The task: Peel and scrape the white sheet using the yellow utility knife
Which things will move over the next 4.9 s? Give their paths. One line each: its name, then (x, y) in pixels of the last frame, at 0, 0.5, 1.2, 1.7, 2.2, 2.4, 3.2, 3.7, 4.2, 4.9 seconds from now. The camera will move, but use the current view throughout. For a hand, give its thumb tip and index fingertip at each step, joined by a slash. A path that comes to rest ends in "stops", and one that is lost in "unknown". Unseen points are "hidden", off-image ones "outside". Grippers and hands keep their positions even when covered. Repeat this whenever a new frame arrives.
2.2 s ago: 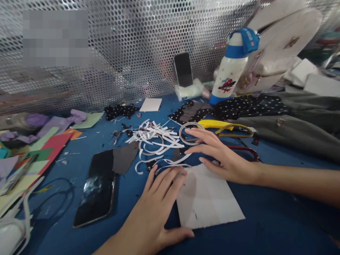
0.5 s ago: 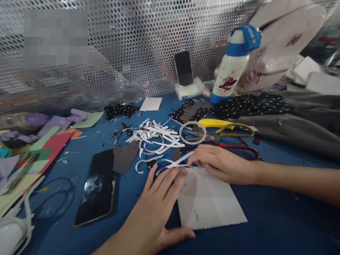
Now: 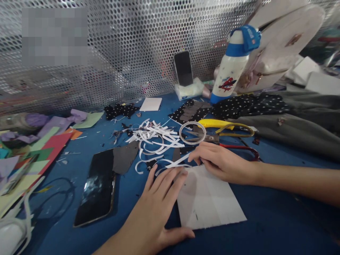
thin white peeled strip: hidden hidden hidden hidden hidden hidden hidden hidden (223, 167) (206, 165)
right hand: (204, 159)/(189, 162) (204, 159)/(189, 163) (203, 164)/(189, 169) (202, 165)/(188, 170) (200, 168)/(188, 171) (200, 167)/(189, 171) (202, 171)/(191, 172) (210, 177)/(199, 179) (231, 173)/(221, 172) (212, 151)/(203, 162)

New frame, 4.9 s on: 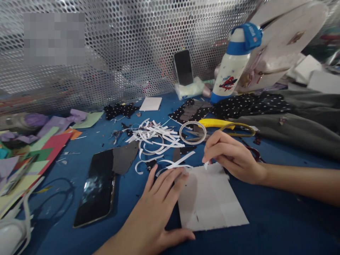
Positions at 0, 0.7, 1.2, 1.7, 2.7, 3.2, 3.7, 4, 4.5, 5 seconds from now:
white square sheet: (209, 198) (209, 198) (209, 198) (207, 196) (205, 193) stops
thin white peeled strip: (206, 165) (197, 164) (194, 134) stops
right hand: (213, 152)/(204, 163) (207, 158)/(205, 169) (209, 157)/(195, 168) (202, 155)/(193, 156) (202, 155)/(191, 157) (203, 156)/(193, 156) (200, 158)/(191, 158) stops

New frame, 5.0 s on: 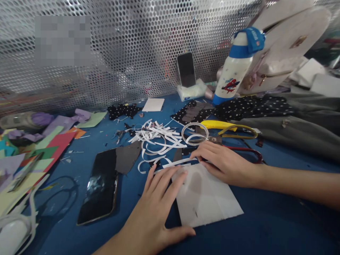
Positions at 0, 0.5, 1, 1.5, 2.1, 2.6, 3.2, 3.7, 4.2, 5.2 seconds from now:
right hand: (202, 161)/(193, 161) (201, 164)/(192, 165) (207, 167)/(197, 171) (204, 157)/(195, 156) (200, 159)/(192, 160) (199, 162)/(191, 163) (205, 156)/(195, 158) (204, 155)/(196, 157) (204, 156)/(196, 160) (205, 156)/(201, 161)

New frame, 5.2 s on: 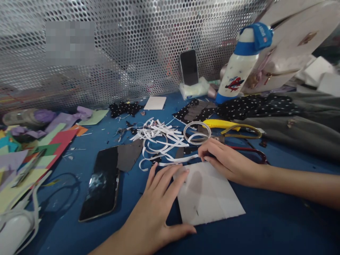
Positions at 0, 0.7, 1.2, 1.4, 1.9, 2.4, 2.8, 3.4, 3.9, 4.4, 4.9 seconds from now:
right hand: (208, 155)/(204, 161) (204, 159)/(200, 163) (203, 163)/(200, 167) (204, 164)/(199, 168) (208, 171)/(202, 176) (218, 153)/(210, 160) (207, 176)/(199, 177) (214, 175)/(203, 185) (228, 180)/(218, 192) (240, 182)/(223, 191) (212, 159)/(198, 161)

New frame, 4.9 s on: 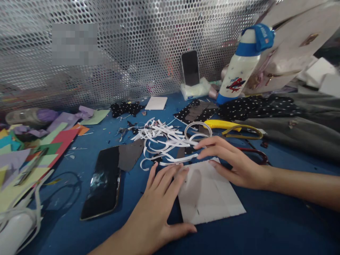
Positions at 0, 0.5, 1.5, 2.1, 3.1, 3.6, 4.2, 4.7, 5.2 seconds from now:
left hand: (199, 234)/(190, 171) (196, 229)/(190, 171) (195, 226)/(190, 171) (199, 232)/(190, 171) (197, 230)/(190, 171) (195, 225)/(190, 172) (197, 232)/(191, 171) (198, 233)/(190, 171) (197, 229)/(191, 173)
right hand: (213, 159)/(199, 161) (213, 156)/(197, 154) (211, 158)/(198, 159) (210, 157)/(197, 158) (211, 159)/(197, 161) (212, 158)/(200, 159) (212, 158)/(198, 159) (211, 159)/(196, 161) (212, 160)/(197, 162)

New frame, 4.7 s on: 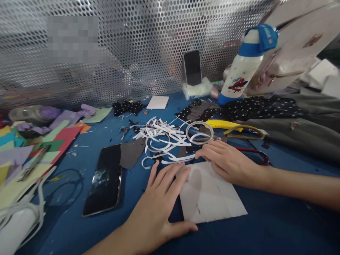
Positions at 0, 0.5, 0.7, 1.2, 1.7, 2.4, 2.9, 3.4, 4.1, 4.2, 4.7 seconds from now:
right hand: (212, 159)/(197, 160) (213, 159)/(198, 161) (214, 159)/(198, 160) (214, 158)/(199, 159) (214, 157)/(199, 160) (214, 158)/(201, 160) (213, 157)/(201, 161) (213, 158)/(201, 162) (215, 160)/(203, 166) (216, 158)/(204, 166) (222, 159)/(224, 172)

